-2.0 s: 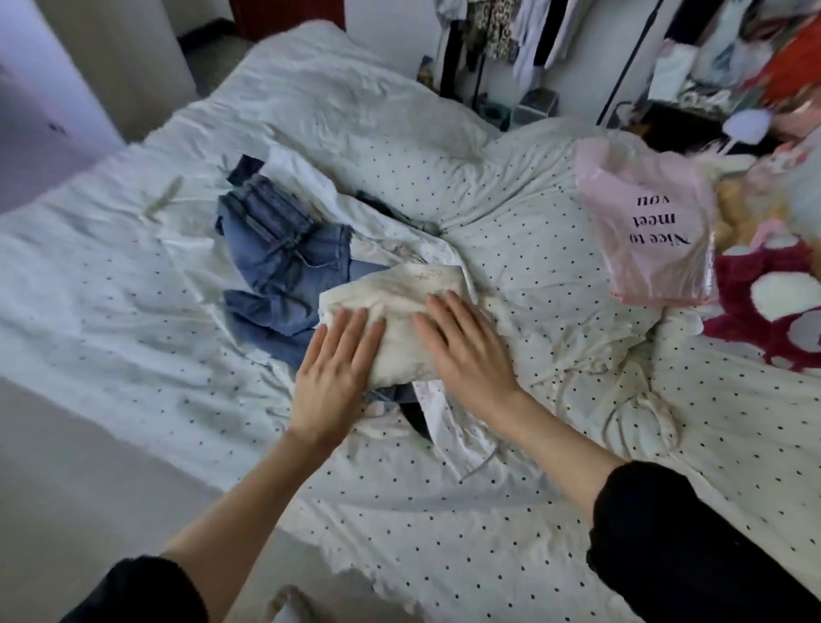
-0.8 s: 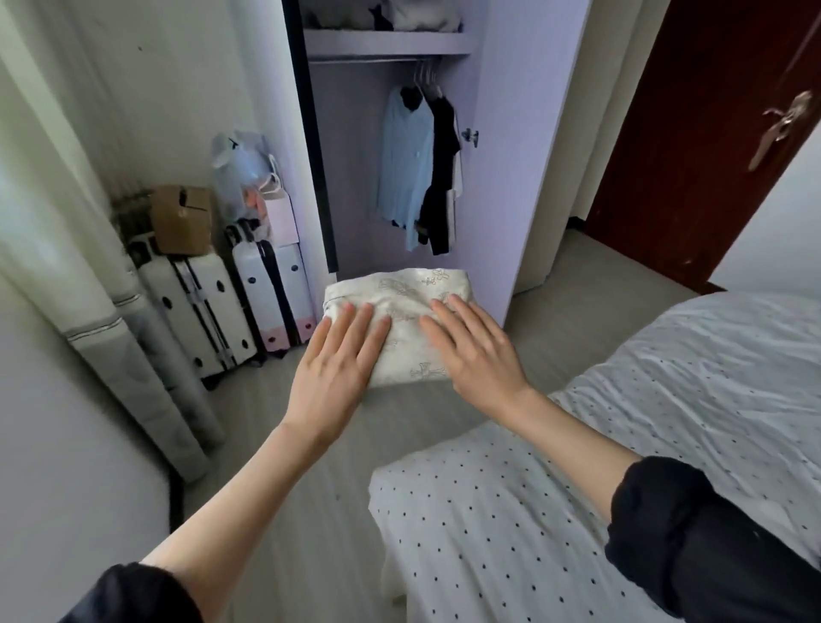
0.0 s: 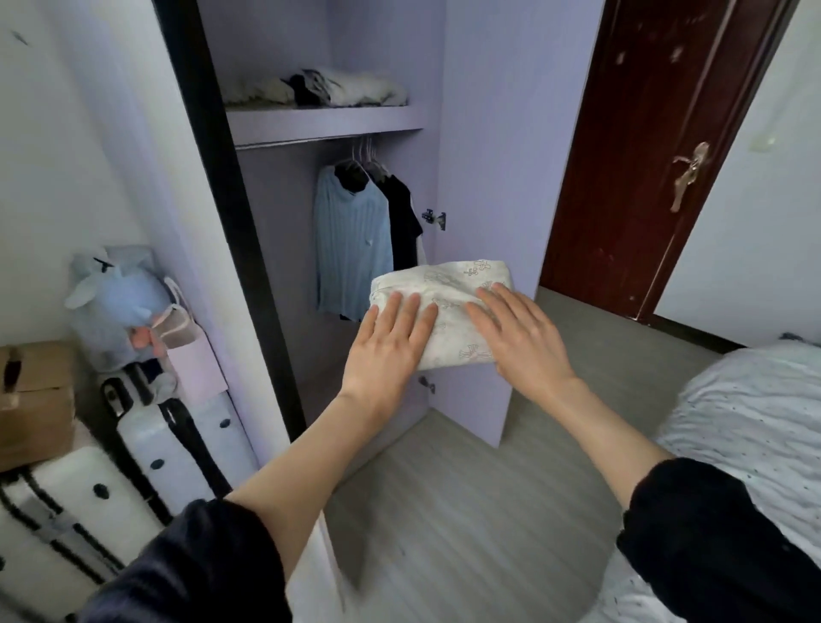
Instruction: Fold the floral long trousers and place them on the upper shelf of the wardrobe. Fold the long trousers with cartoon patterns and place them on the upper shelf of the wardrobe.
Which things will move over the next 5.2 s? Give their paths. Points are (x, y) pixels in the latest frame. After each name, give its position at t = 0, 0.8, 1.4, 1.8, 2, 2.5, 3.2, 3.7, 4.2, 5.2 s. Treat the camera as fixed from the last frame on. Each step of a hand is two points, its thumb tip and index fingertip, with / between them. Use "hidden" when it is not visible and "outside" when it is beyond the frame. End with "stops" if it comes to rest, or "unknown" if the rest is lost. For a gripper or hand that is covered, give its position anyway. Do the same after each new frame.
folded cream floral trousers: (444, 312) (349, 78) (291, 93) (285, 94) (282, 94) (276, 90) (339, 74) hidden hidden hidden
left hand: (395, 347)/(428, 292) (316, 98)/(336, 61) (276, 108)/(276, 85) (274, 91)/(267, 94) (281, 98)/(270, 96) (251, 106)/(253, 85) (299, 143)/(284, 128) (389, 396)/(364, 394) outside unknown
right hand: (512, 339)/(480, 312) (389, 104)/(371, 82) (306, 107)/(297, 89) (298, 84)/(293, 84) (299, 86)/(292, 81) (287, 96)/(281, 89) (316, 128)/(301, 117) (382, 374)/(361, 385) outside unknown

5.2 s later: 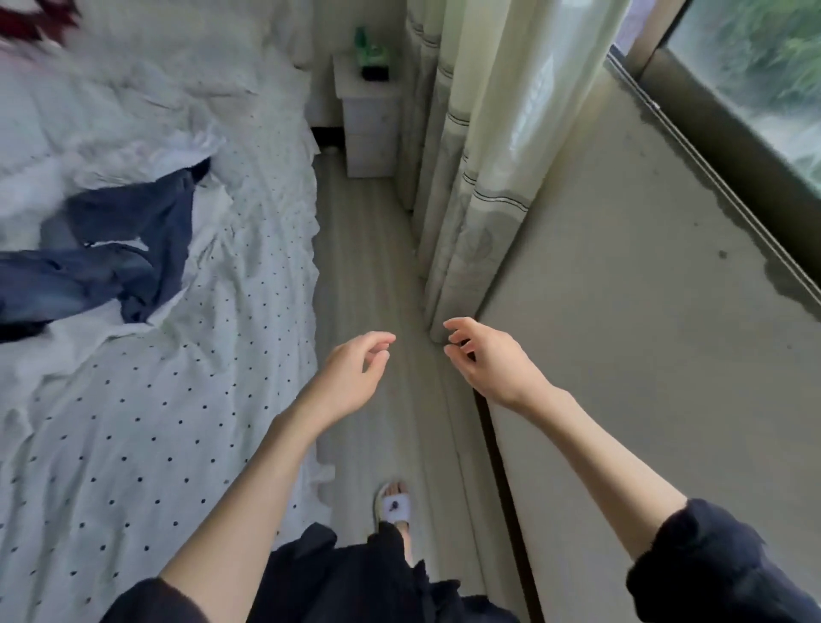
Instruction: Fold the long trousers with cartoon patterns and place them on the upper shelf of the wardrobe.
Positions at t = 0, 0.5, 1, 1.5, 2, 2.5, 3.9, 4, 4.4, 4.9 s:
cream cartoon-patterned trousers: hidden (109, 161) (109, 161) (109, 161) (109, 161) (110, 149) (141, 109) (149, 114) (147, 110) (88, 5)
left hand: (382, 348)/(396, 333) (293, 170)/(296, 164) (248, 103)/(245, 102) (162, 100)/(160, 104) (142, 161)/(106, 154) (162, 137)/(169, 139) (167, 107)/(164, 100) (156, 125)/(148, 116) (124, 131)/(112, 131) (54, 5)/(39, 2)
right hand: (446, 343)/(443, 321) (336, 145)/(326, 139) (267, 71)/(254, 71) (168, 63)/(159, 69) (132, 127)/(117, 131) (112, 138)/(109, 152) (143, 97)/(145, 105) (137, 106)/(132, 116) (131, 104)/(136, 103) outside

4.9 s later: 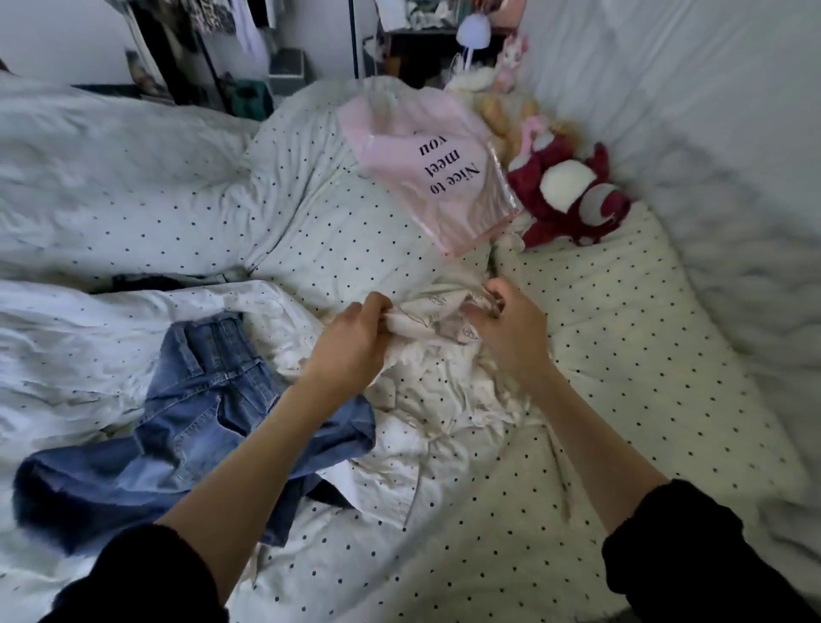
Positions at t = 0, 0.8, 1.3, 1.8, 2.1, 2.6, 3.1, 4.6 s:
cream cartoon-patterned trousers: (439, 353) (418, 449) (408, 454) (390, 459) (381, 455) (381, 459) (449, 426) outside
left hand: (383, 325)/(383, 305) (350, 521)/(355, 508) (385, 448)/(374, 406) (294, 458)/(289, 444) (287, 437)/(298, 390) (299, 412)/(289, 414) (375, 359)/(391, 317) unknown
right hand: (458, 302)/(473, 298) (481, 505)/(487, 493) (401, 442)/(387, 440) (362, 406)/(360, 389) (350, 386)/(339, 362) (370, 372)/(397, 374) (472, 320)/(504, 323) unknown

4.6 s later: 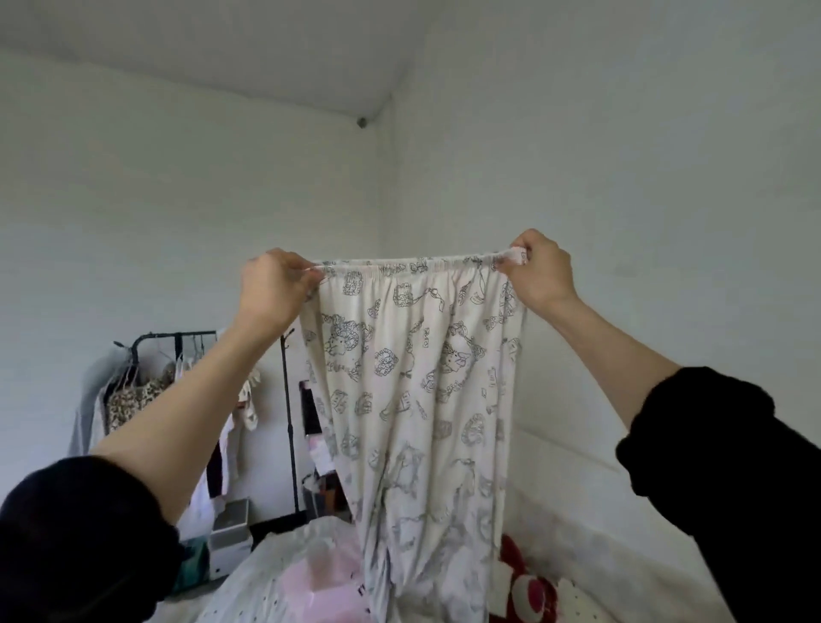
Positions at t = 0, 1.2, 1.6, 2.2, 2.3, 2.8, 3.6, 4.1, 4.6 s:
cream cartoon-patterned trousers: (421, 430) (440, 467) (432, 515) outside outside outside outside (426, 429) (451, 576)
left hand: (321, 269)/(314, 269) (339, 340)/(345, 328) (342, 370)/(335, 379) outside outside outside (417, 538)/(419, 516) (426, 239)/(420, 240) (405, 400)/(408, 407)
right hand: (499, 259)/(508, 252) (524, 333)/(522, 319) (518, 368)/(519, 366) (484, 615)/(494, 605) outside outside (480, 493)/(467, 476) (498, 243)/(486, 236) (489, 386)/(488, 381)

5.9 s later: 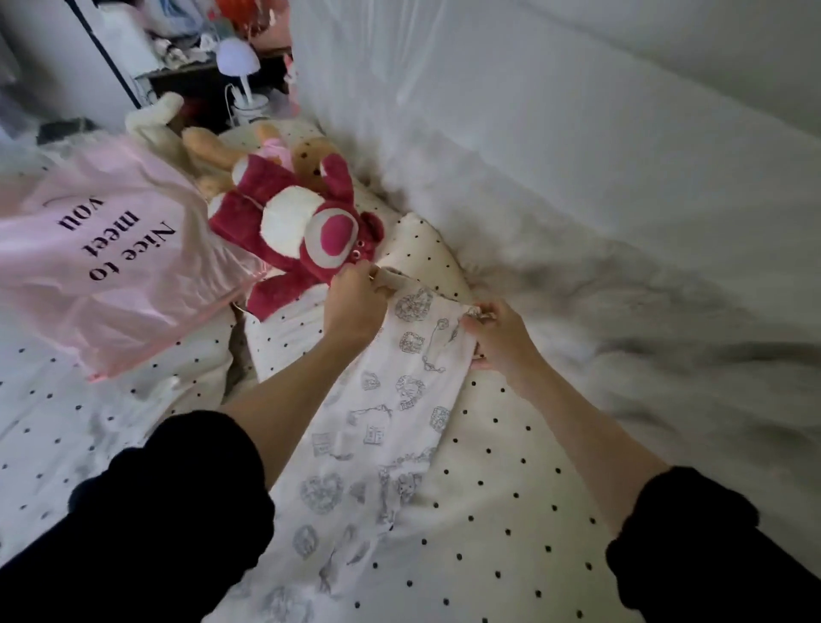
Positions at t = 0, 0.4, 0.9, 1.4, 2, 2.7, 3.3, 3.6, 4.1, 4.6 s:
cream cartoon-patterned trousers: (359, 456) (355, 486) (317, 497) (285, 527) (275, 571) (269, 572) outside outside outside (231, 587)
left hand: (382, 280)/(385, 280) (400, 378)/(398, 347) (283, 553)/(280, 502) outside outside outside outside outside outside outside
right hand: (459, 318)/(466, 313) (455, 362)/(461, 325) (337, 561)/(344, 517) outside outside outside outside outside outside outside

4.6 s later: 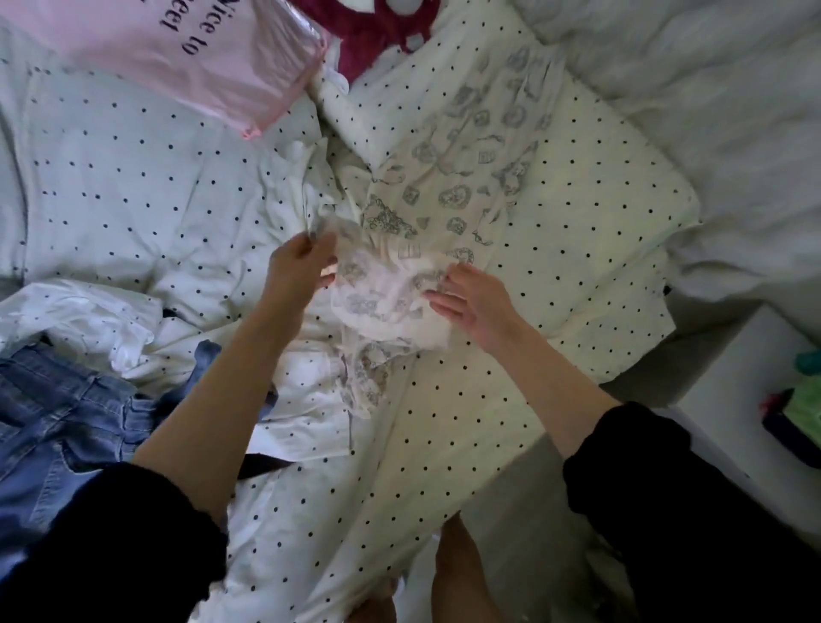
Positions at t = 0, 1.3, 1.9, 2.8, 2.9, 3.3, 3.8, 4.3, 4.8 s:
cream cartoon-patterned trousers: (423, 238) (403, 262) (396, 262) (396, 291) (395, 292) (395, 307) (393, 315) (390, 323) (396, 315)
left hand: (333, 236)/(339, 238) (285, 411)/(294, 414) (243, 412)/(265, 412) (266, 460)/(261, 468) (272, 467)/(268, 475) (264, 483)/(250, 493) (257, 481)/(251, 450) (332, 478)/(347, 434) (329, 471)/(344, 438)
right hand: (443, 271)/(435, 265) (364, 391)/(352, 406) (317, 420)/(326, 415) (370, 467)/(375, 471) (381, 475)/(385, 479) (364, 522)/(370, 530) (391, 471)/(386, 487) (371, 450)/(372, 445) (414, 447)/(410, 454)

